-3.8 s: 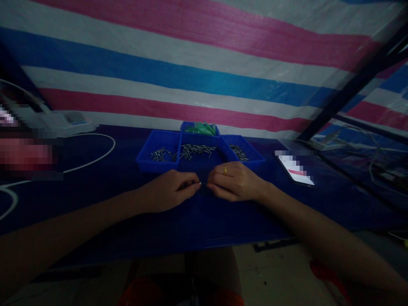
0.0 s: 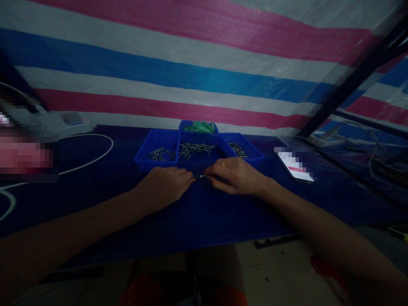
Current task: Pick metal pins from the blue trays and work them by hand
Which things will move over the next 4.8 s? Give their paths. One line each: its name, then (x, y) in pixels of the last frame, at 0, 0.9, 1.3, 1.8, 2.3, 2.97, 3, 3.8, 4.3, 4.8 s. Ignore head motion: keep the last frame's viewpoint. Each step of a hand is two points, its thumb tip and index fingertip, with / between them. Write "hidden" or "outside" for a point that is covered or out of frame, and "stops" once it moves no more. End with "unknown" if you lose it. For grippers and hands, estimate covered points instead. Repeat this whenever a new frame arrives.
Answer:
small metal pin: (201, 177) (201, 178) (200, 173) (199, 179) (196, 174) (197, 169) (197, 169) hidden hidden hidden
left hand: (192, 182)/(186, 184) (196, 182)/(192, 180) (190, 178)/(189, 177) (188, 180)/(184, 182) (186, 177)/(181, 179) (185, 174)/(184, 173) (185, 173)/(184, 173) (188, 179)/(184, 178) (188, 180)/(182, 181) (187, 181)/(182, 181)
right hand: (210, 179)/(206, 177) (207, 181)/(209, 183) (209, 175)/(209, 175) (209, 183)/(208, 182) (210, 184)/(206, 181) (210, 183)/(201, 177) (210, 183)/(201, 177) (226, 150)/(223, 147) (226, 149)/(221, 145) (200, 174)/(202, 158)

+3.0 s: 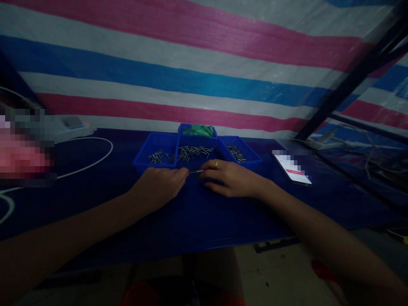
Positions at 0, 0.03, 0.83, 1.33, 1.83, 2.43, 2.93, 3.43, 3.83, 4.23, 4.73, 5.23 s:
left hand: (184, 176)/(183, 176) (184, 176)/(183, 176) (187, 182)/(183, 180) (187, 183)/(181, 184) (186, 183)/(181, 184) (189, 187)/(184, 184) (191, 186)/(191, 184) (192, 184)/(192, 180) (190, 184)/(191, 181) (190, 184)/(191, 181) (189, 186)/(186, 189) (191, 185)/(193, 183)
right hand: (208, 186)/(199, 180) (208, 186)/(199, 180) (224, 153)/(222, 150) (225, 152)/(220, 149) (199, 176)/(201, 161) (206, 181)/(192, 179) (202, 185)/(199, 183) (202, 183)/(201, 184) (203, 187)/(203, 187) (203, 188)/(204, 190) stops

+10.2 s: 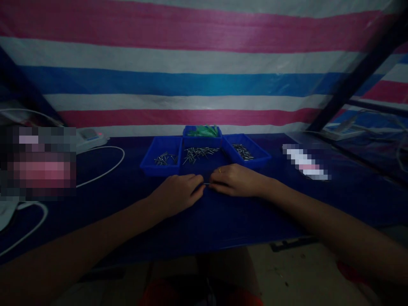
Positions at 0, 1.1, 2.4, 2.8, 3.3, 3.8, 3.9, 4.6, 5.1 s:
small metal pin: (207, 184) (201, 183) hidden (199, 173) (197, 176) (199, 179) (199, 180) (201, 177) hidden
left hand: (197, 187)/(194, 188) (197, 185)/(199, 184) (193, 179)/(195, 178) (193, 178)/(197, 175) (195, 179)/(198, 176) (196, 181)/(196, 182) (197, 182)/(196, 181) (194, 178)/(195, 179) (179, 162)/(176, 164)
right hand: (206, 186)/(209, 186) (206, 184)/(210, 189) (203, 178)/(188, 178) (205, 177)/(204, 175) (205, 178)/(203, 178) (202, 183)/(203, 184) (203, 183)/(205, 184) (204, 181)/(207, 180) (205, 171)/(200, 166)

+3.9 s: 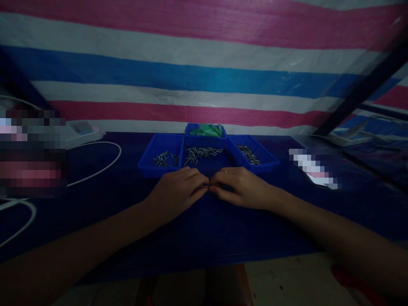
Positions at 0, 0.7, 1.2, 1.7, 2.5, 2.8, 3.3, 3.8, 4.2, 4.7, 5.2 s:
left hand: (206, 188)/(205, 186) (203, 184)/(204, 184) (189, 166)/(185, 166) (157, 146)/(145, 149) (202, 183)/(203, 178) (203, 189)/(197, 189) (203, 185)/(202, 187) (206, 184)/(209, 180) (205, 188)/(206, 186) (203, 186)/(206, 182) (204, 189)/(205, 183)
right hand: (214, 190)/(215, 191) (215, 187)/(217, 186) (216, 177)/(210, 170) (199, 190)/(192, 170) (215, 180)/(205, 182) (218, 183)/(203, 183) (214, 185)/(211, 182) (213, 188)/(216, 185) (211, 197)/(214, 193) (212, 188)/(216, 184) (214, 187)/(217, 186)

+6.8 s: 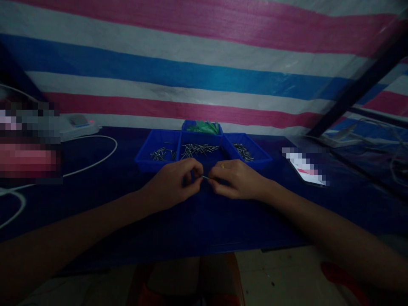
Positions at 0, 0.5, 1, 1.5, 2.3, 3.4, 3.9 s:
small metal pin: hidden hidden hidden hidden (204, 162) (202, 177) (206, 186)
left hand: (199, 182)/(200, 179) (203, 187)/(202, 184) (201, 182)/(201, 182) (202, 182)/(204, 180) (197, 190)/(194, 189) (198, 181)/(198, 178) (204, 191)/(204, 186)
right hand: (211, 184)/(214, 186) (207, 186)/(208, 187) (211, 181)/(211, 182) (209, 183)/(208, 184) (208, 174)/(206, 170) (207, 182)/(208, 184) (207, 189)/(207, 190)

